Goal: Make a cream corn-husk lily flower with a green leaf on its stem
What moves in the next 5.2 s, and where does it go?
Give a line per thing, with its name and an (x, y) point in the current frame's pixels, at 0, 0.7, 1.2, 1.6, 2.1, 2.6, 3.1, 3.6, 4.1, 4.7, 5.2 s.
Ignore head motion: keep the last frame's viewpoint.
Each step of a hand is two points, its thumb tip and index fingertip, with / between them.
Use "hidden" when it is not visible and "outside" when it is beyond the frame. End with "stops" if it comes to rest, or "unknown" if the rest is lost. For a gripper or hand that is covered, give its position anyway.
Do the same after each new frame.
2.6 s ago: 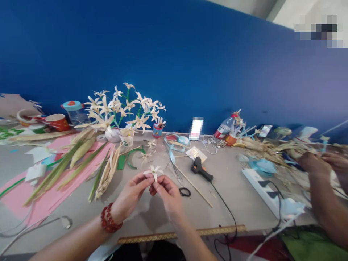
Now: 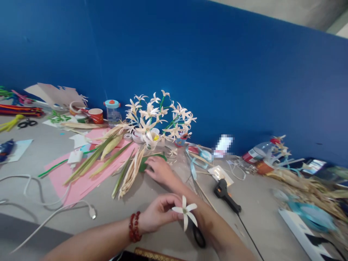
cream corn-husk lily flower: (185, 211) (173, 180) (166, 168) (185, 209) (177, 190) (168, 182) (181, 190) (179, 185) (177, 184) (178, 185) (179, 183)
green ribbon strip: (158, 154) (158, 154) (158, 154) (163, 155) (207, 128) (184, 197) (203, 221) stops
black hot glue gun: (225, 194) (225, 194) (225, 194) (225, 194) (225, 194) (225, 194) (225, 194) (223, 194) (240, 196) (239, 204) (290, 218)
white card with gold print: (220, 175) (220, 175) (220, 175) (220, 175) (220, 175) (220, 175) (220, 175) (220, 175) (219, 179) (221, 192) (219, 194)
left hand: (185, 215)/(183, 215) (175, 188)/(173, 188) (168, 177)/(166, 178) (177, 208)/(181, 211) (173, 194)/(173, 196) (169, 188)/(168, 189) (182, 196)/(180, 198) (181, 192)/(177, 193) (179, 191)/(175, 192) (180, 193)/(178, 192) (182, 190)/(177, 191)
right hand: (147, 171)/(146, 165) (184, 168)/(172, 173) (236, 179)/(229, 189) (169, 174)/(166, 169) (220, 134)/(218, 132) (185, 215)/(175, 214) (231, 201)/(230, 195) (228, 202)/(225, 193) (243, 198)/(235, 191) (242, 216)/(240, 209) (296, 226)/(276, 216)

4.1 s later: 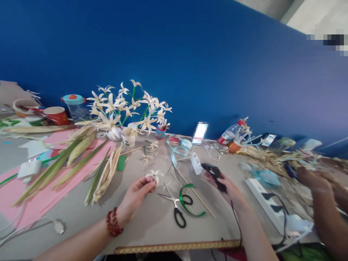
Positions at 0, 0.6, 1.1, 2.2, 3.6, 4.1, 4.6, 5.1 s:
cream corn-husk lily flower: (155, 176) (156, 177) (156, 174) (154, 174) (169, 182) stops
black hot glue gun: (214, 175) (213, 182) (250, 186) (212, 188) (275, 188) (270, 175) (235, 161) (231, 161)
white card with gold print: (196, 163) (199, 174) (198, 177) (198, 177) (198, 177) (196, 175) (194, 172) (192, 169)
left hand: (156, 182)/(153, 184) (157, 184)/(156, 184) (158, 181)/(155, 183) (152, 181)/(151, 183) (204, 150)/(204, 148) (208, 139)/(211, 143) (208, 146)/(208, 152) (207, 144)/(206, 150)
right hand: (216, 176)/(209, 172) (214, 192)/(214, 186) (252, 190)/(238, 186) (209, 197)/(203, 191) (248, 195)/(244, 193) (237, 176)/(240, 177) (213, 167)/(215, 163) (209, 167)/(210, 166)

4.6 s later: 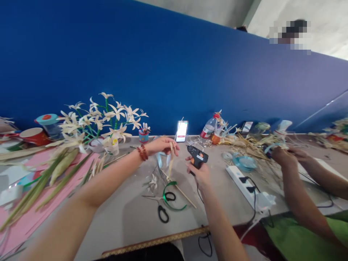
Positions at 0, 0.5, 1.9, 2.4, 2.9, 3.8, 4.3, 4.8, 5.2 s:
cream corn-husk lily flower: (152, 183) (152, 183) (152, 183) (152, 183) (152, 183) hidden hidden (163, 176) (111, 188)
black hot glue gun: (197, 157) (194, 157) (214, 151) (186, 144) (200, 140) (192, 143) (191, 147) (195, 149) (196, 148)
white card with gold print: (177, 169) (175, 167) (195, 156) (172, 156) (181, 150) (178, 152) (174, 157) (177, 158) (179, 156)
thin corn-husk strip: (172, 157) (170, 150) hidden hidden hidden hidden hidden hidden hidden
right hand: (187, 163)/(190, 159) (183, 164)/(186, 162) (199, 155)/(207, 153) (176, 151)/(180, 148) (187, 148)/(193, 143) (180, 149)/(185, 146) (179, 152)/(183, 150) (184, 154)/(188, 151) (184, 154)/(189, 150)

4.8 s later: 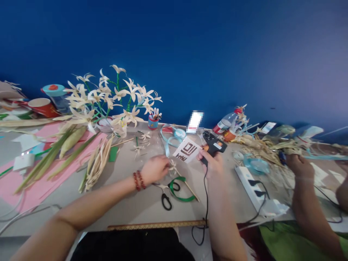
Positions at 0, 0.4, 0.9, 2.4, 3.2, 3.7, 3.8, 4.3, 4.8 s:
cream corn-husk lily flower: (173, 167) (120, 172) (130, 160) stops
black hot glue gun: (214, 145) (215, 144) (225, 149) (216, 153) (197, 152) stops
white card with gold print: (187, 151) (189, 148) (195, 153) (194, 159) (184, 168) (183, 171) (184, 171) (184, 166) (181, 169)
left hand: (167, 168)/(167, 169) (117, 170)/(119, 171) (166, 181)/(172, 175) (178, 188)/(179, 178) (170, 165)/(175, 157) (175, 165)/(174, 164) (175, 164)/(176, 163) (175, 161)/(180, 158) (174, 160)/(176, 152)
right hand: (199, 149)/(204, 146) (200, 148)/(205, 145) (208, 152)/(214, 150) (204, 157)/(208, 155) (190, 159)/(192, 158) stops

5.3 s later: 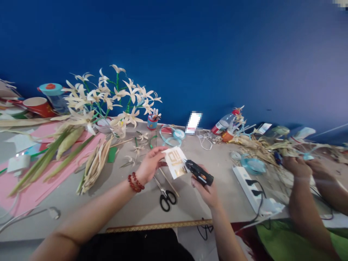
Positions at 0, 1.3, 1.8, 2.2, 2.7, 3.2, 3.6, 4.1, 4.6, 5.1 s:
black hot glue gun: (199, 173) (180, 177) (180, 174) (178, 173) (178, 176) (180, 177) (183, 175) (204, 168) (197, 171) (195, 171)
white card with gold print: (176, 162) (168, 156) (167, 154) (166, 153) (166, 157) (163, 162) (161, 162) (176, 166) (179, 172) (179, 172)
left hand: (167, 152)/(168, 149) (172, 169)/(172, 165) (170, 166)/(170, 162) (167, 164)/(171, 160) (168, 165)/(170, 162) (166, 168)/(169, 166) (165, 167)/(167, 166) (174, 170)/(173, 160) (182, 159)/(187, 157) (182, 159)/(184, 163)
right hand: (193, 179)/(194, 167) (189, 180)/(182, 173) (189, 175)/(183, 170) (186, 174)/(183, 169) (187, 172)/(184, 170) (190, 173)/(187, 172) (191, 171)/(188, 170) (196, 174)/(194, 172) (191, 178)/(188, 178) (189, 178)/(186, 178)

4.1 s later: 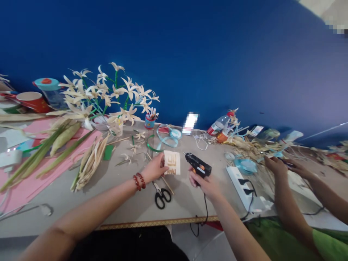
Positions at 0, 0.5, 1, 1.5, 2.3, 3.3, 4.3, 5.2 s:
black hot glue gun: (198, 166) (192, 168) (191, 168) (191, 165) (179, 167) (190, 173) (188, 170) (177, 173)
left hand: (170, 168)/(169, 158) (178, 157)/(183, 155) (177, 157)/(179, 161) (167, 155)/(167, 157) (159, 174)/(160, 177) (165, 164)/(167, 165) (169, 175)/(171, 177) (157, 165)/(158, 165)
right hand: (191, 172)/(189, 170) (186, 175)/(183, 176) (184, 176)/(181, 176) (189, 170)/(185, 174) (181, 175)/(179, 167) (188, 179)/(188, 173) (189, 179)/(189, 170) (180, 181)/(182, 172)

